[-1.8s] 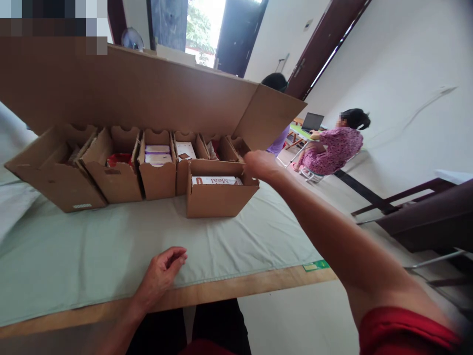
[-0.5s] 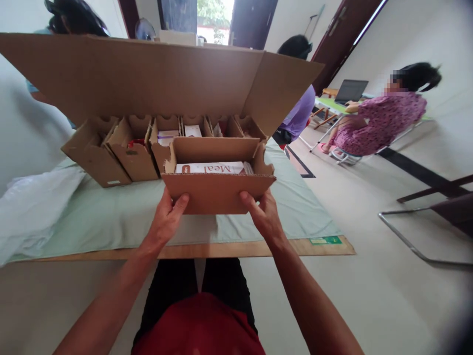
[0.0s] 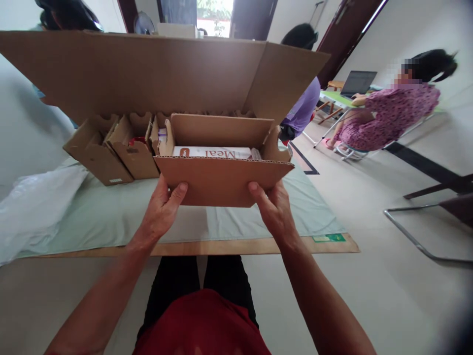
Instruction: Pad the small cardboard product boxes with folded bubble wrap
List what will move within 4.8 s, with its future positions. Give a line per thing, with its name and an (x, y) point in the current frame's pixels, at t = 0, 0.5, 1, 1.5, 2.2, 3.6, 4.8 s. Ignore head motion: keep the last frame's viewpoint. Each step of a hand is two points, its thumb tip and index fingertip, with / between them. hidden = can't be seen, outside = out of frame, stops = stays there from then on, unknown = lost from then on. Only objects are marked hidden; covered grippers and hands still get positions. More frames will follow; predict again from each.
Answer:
small cardboard box with white Super Meal carton: (222, 166) (219, 172) (214, 194) (221, 195) (303, 166) (280, 141) (279, 139)
left hand: (183, 181)/(180, 164) (186, 186)/(185, 170) (189, 201)/(188, 187) (196, 202)/(195, 194) (236, 212)/(236, 196) (238, 216)/(239, 204) (237, 216)/(238, 205)
right hand: (248, 179)/(250, 166) (248, 186)/(251, 171) (231, 237)/(258, 203) (239, 227)/(266, 193) (301, 180)/(347, 173) (276, 154)/(291, 146) (276, 160)/(276, 154)

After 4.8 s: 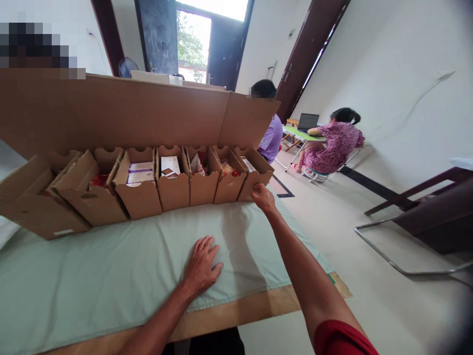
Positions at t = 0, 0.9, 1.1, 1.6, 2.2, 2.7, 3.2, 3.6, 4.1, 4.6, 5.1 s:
small cardboard box with white Super Meal carton: (253, 175) (243, 170) stops
small cardboard box with red snack bag: (228, 176) (230, 186) (245, 221) (233, 276) (192, 256) (182, 244) (198, 209) (220, 200) (226, 197) stops
left hand: (218, 264)/(219, 248) (217, 252)/(210, 230) (197, 241)/(186, 224) (158, 273)/(171, 253) (141, 313)/(132, 281) (142, 296)/(134, 272) (165, 247)/(153, 221) (186, 227)/(181, 203) (189, 231)/(184, 206) outside outside
right hand: (254, 194)/(252, 188) (240, 192)/(238, 190) (264, 238)/(259, 236) (292, 317)/(272, 296) (226, 292)/(228, 276) (208, 269)/(214, 262) (214, 230)/(219, 219) (229, 219)/(235, 210) (231, 229)/(244, 218) (219, 251)/(220, 243) (217, 253)/(216, 252)

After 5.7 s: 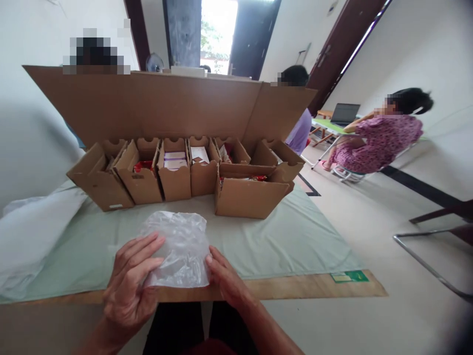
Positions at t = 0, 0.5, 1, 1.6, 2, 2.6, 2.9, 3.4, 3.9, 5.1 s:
clear bubble wrap sheet: (174, 248) (177, 235) (194, 239) (190, 239) (190, 239) (190, 239) (192, 241) (189, 244) stops
left hand: (151, 274)/(166, 263) (154, 256)/(170, 253) (176, 262)/(179, 250) (173, 263)/(178, 251) (176, 262)/(179, 251) (189, 248)/(194, 239) (184, 246)/(181, 227) (173, 252)/(168, 232) (196, 253)/(199, 235) (170, 259)/(183, 246)
right hand: (205, 257)/(197, 249) (227, 239)/(231, 246) (245, 246)/(244, 249) (255, 202)/(253, 204) (259, 212)/(256, 214) (220, 234)/(216, 226) (211, 241)/(210, 227) (242, 236)/(245, 234) (236, 241)/(239, 228) (236, 254)/(236, 252)

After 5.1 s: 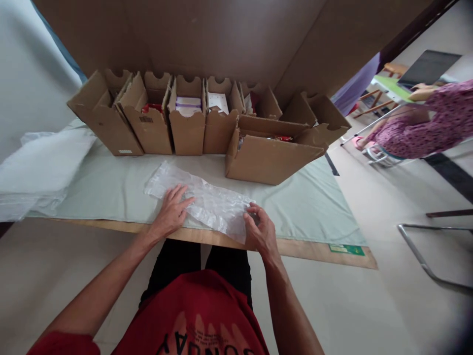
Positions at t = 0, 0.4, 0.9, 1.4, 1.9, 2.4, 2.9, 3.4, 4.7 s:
clear bubble wrap sheet: (201, 200) (198, 198) (196, 209) (192, 202) (189, 195) (192, 189) (194, 187) (196, 196) (199, 203)
left hand: (181, 208)/(193, 199) (187, 223)/(197, 209) (197, 240)/(208, 233) (186, 233)/(192, 233) (177, 216)/(174, 207) (189, 226)/(199, 213) (188, 219)/(198, 210) (186, 218)/(191, 197) (195, 200)/(193, 199)
right hand: (245, 214)/(245, 212) (243, 210)/(244, 207) (238, 222)/(241, 231) (219, 232)/(217, 209) (206, 210)/(211, 219) (206, 209)/(213, 216) (206, 225)/(199, 208) (209, 216)/(200, 209) (205, 196)/(198, 196)

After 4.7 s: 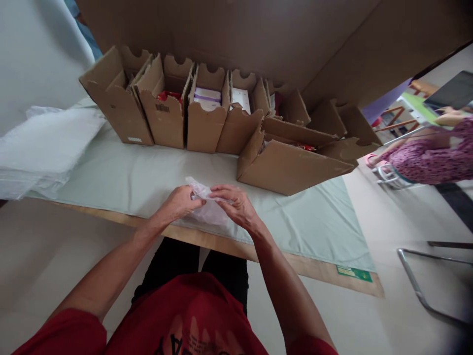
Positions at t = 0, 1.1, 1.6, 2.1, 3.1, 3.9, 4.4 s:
clear bubble wrap sheet: (207, 205) (222, 199) (209, 213) (217, 220) (347, 192) (336, 169) (318, 168)
left hand: (203, 201)/(200, 199) (205, 208)/(194, 191) (212, 211)/(203, 196) (214, 212)/(206, 194) (263, 187)/(264, 172) (297, 169)/(296, 173) (296, 169)/(296, 173)
right hand: (216, 200)/(208, 199) (226, 214)/(226, 202) (223, 224)/(220, 205) (219, 232)/(221, 220) (368, 195)/(365, 181) (348, 164)/(329, 166) (334, 160)/(306, 164)

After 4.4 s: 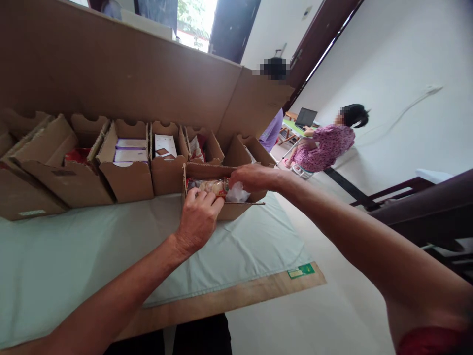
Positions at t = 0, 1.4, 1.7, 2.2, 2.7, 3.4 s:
small cardboard box with red snack bag: (224, 194) (222, 194) (222, 194) (224, 196) (224, 196) (184, 249)
clear bubble wrap sheet: (238, 193) (234, 195) (234, 195) hidden hidden (219, 234)
left hand: (216, 203)/(220, 205) (214, 201)/(218, 203) (213, 200)/(219, 201) (204, 201)/(209, 181) (187, 199)/(175, 179) (141, 263)/(141, 249)
right hand: (245, 185)/(229, 191) (239, 198)/(231, 196) (236, 197)/(233, 197) (248, 185)/(243, 187) (261, 205)/(258, 199) (223, 252)/(221, 234)

